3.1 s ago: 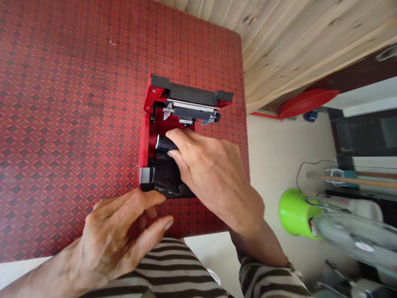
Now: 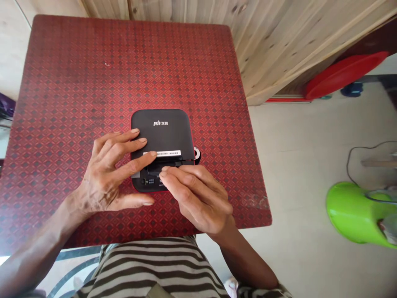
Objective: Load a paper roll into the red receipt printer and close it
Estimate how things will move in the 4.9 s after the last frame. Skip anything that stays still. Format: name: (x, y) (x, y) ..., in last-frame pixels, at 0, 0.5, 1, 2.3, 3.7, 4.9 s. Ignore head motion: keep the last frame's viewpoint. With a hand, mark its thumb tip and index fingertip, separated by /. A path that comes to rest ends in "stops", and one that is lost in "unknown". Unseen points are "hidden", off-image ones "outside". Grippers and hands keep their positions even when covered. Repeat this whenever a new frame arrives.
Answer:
left hand: (153, 199)/(155, 157) (159, 197)/(156, 158) (151, 199)/(139, 151) (153, 201)/(141, 148) (139, 207)/(129, 179) (142, 204)/(135, 170)
right hand: (173, 185)/(159, 177) (206, 157)/(204, 144) (208, 142)/(206, 131) (215, 131)/(206, 126) (196, 137)/(191, 135) (216, 137)/(211, 132)

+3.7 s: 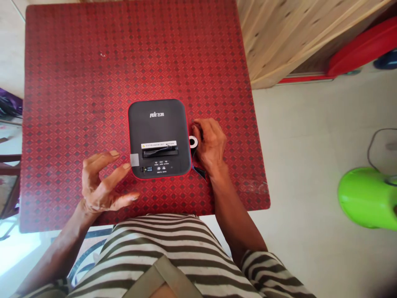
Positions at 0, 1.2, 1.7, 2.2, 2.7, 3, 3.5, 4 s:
red receipt printer with black hinged lid: (159, 139) (159, 135) (156, 130) stops
black paper roll with white ends: hidden (157, 134) (153, 131) (153, 132) (200, 113) (195, 118) stops
black paper roll with white ends: (193, 143) (193, 143) (193, 143) (193, 143) (193, 143) (193, 143) (192, 143) (161, 139)
left hand: (140, 193)/(130, 169) (143, 190)/(135, 160) (141, 188)/(123, 157) (143, 185)/(126, 152) (143, 182)/(129, 149) (142, 180)/(128, 147) (144, 184)/(124, 140) (145, 182)/(128, 139)
right hand: (195, 126)/(190, 125) (212, 125)/(208, 121) (158, 127)/(152, 129) (161, 135)/(154, 132) (192, 119)/(198, 112) (186, 126)/(191, 116) (191, 149)/(187, 138) (169, 137)/(161, 139)

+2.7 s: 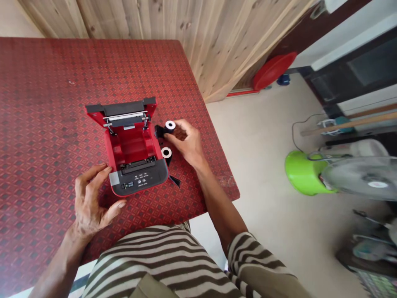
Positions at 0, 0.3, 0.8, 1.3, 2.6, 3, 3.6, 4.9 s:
red receipt printer with black hinged lid: (131, 147) (131, 147) (131, 147) (131, 147) (131, 147) (131, 147) (136, 154) (137, 155)
black paper roll with white ends: (166, 154) (166, 154) (167, 153) (137, 154) (130, 147) (128, 149) hidden hidden
left hand: (127, 199)/(107, 169) (125, 197)/(107, 167) (127, 201)/(102, 160) (128, 199)/(105, 159) unknown
right hand: (164, 133)/(168, 126) (160, 139)/(163, 130) (168, 159)/(162, 150) (145, 152)/(138, 154) (134, 163)/(134, 167) (140, 167)/(138, 177) (147, 174)/(138, 174) (180, 133)/(178, 135)

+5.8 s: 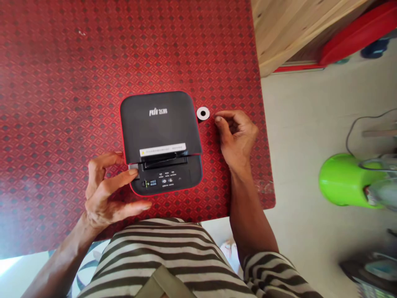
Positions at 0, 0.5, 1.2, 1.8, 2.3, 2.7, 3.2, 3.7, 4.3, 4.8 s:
red receipt printer with black hinged lid: (161, 142) (157, 132) (157, 132) (157, 132) (157, 132) (157, 132) (157, 132) (157, 132) (157, 132) (158, 143)
black paper roll with white ends: (202, 114) (202, 114) (202, 114) (202, 114) (202, 114) (217, 117) (153, 136) (152, 135) (156, 142) hidden
black paper roll with white ends: hidden (154, 137) (154, 135) (202, 156) stops
left hand: (149, 201)/(134, 171) (148, 200)/(133, 173) (146, 194)/(131, 170) (153, 185)/(128, 157) (148, 182)/(129, 157) (151, 186)/(128, 157) (148, 183)/(129, 157) (148, 183)/(129, 157) (105, 170)/(49, 45) (161, 216)/(155, 159)
right hand: (219, 118)/(214, 118) (181, 142)/(170, 142) (161, 141)/(150, 136) (198, 162)/(198, 150) (210, 143)/(209, 126) (207, 132)/(206, 111) (157, 133)/(152, 137) (158, 131)/(151, 137) (172, 160)/(161, 168) (179, 173)/(162, 171)

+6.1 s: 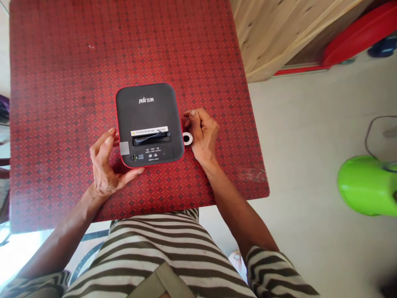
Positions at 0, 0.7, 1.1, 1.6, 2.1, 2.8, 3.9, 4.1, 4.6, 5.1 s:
red receipt printer with black hinged lid: (150, 125) (150, 125) (149, 124) (144, 116) stops
black paper roll with white ends: hidden hidden hidden (145, 119) (144, 117) (141, 111) (179, 106) stops
black paper roll with white ends: (187, 139) (187, 139) (187, 139) (187, 139) (187, 139) (187, 139) (187, 139) (188, 136) (159, 148) (146, 124)
left hand: (147, 172)/(114, 139) (140, 169)/(127, 149) (139, 169)/(126, 146) (138, 167)/(125, 146) (138, 166)/(125, 146) (138, 166)/(126, 146) (140, 166)/(126, 146) (140, 166)/(125, 146) (138, 167)/(126, 147) (137, 168)/(128, 147)
right hand: (194, 108)/(183, 120) (194, 110)/(186, 118) (199, 110)/(190, 116) (162, 115)/(154, 119) (144, 111)/(140, 115) (144, 109)/(135, 108) (195, 138)/(190, 126) (187, 145)/(187, 135) (167, 161)/(147, 143) (150, 119)/(149, 126)

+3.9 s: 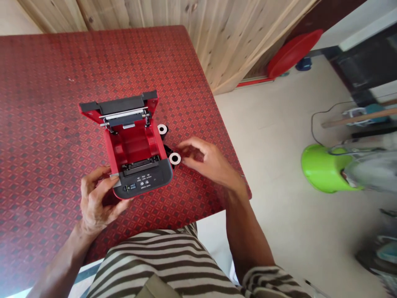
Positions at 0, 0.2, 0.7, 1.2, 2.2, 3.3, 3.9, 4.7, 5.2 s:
red receipt printer with black hinged lid: (132, 146) (132, 146) (132, 146) (132, 146) (132, 146) (139, 156) (139, 156) (140, 154) (136, 146)
black paper roll with white ends: (174, 159) (174, 158) (150, 185) (134, 151) (133, 150) hidden hidden (138, 151) (134, 147)
left hand: (132, 192)/(116, 177) (132, 192)/(116, 177) (130, 194)/(117, 178) (130, 196)/(118, 177) (111, 162)/(66, 109) (148, 190)/(138, 164) (132, 192)/(119, 179) (129, 192)/(117, 178) (131, 192)/(116, 178)
right hand: (180, 157)/(175, 147) (175, 165)/(173, 155) (158, 193)/(138, 179) (137, 146)/(136, 151) (144, 164)/(140, 171) (183, 135)/(178, 137) (180, 135)/(177, 132) (181, 132)/(177, 132) (131, 141)/(131, 147)

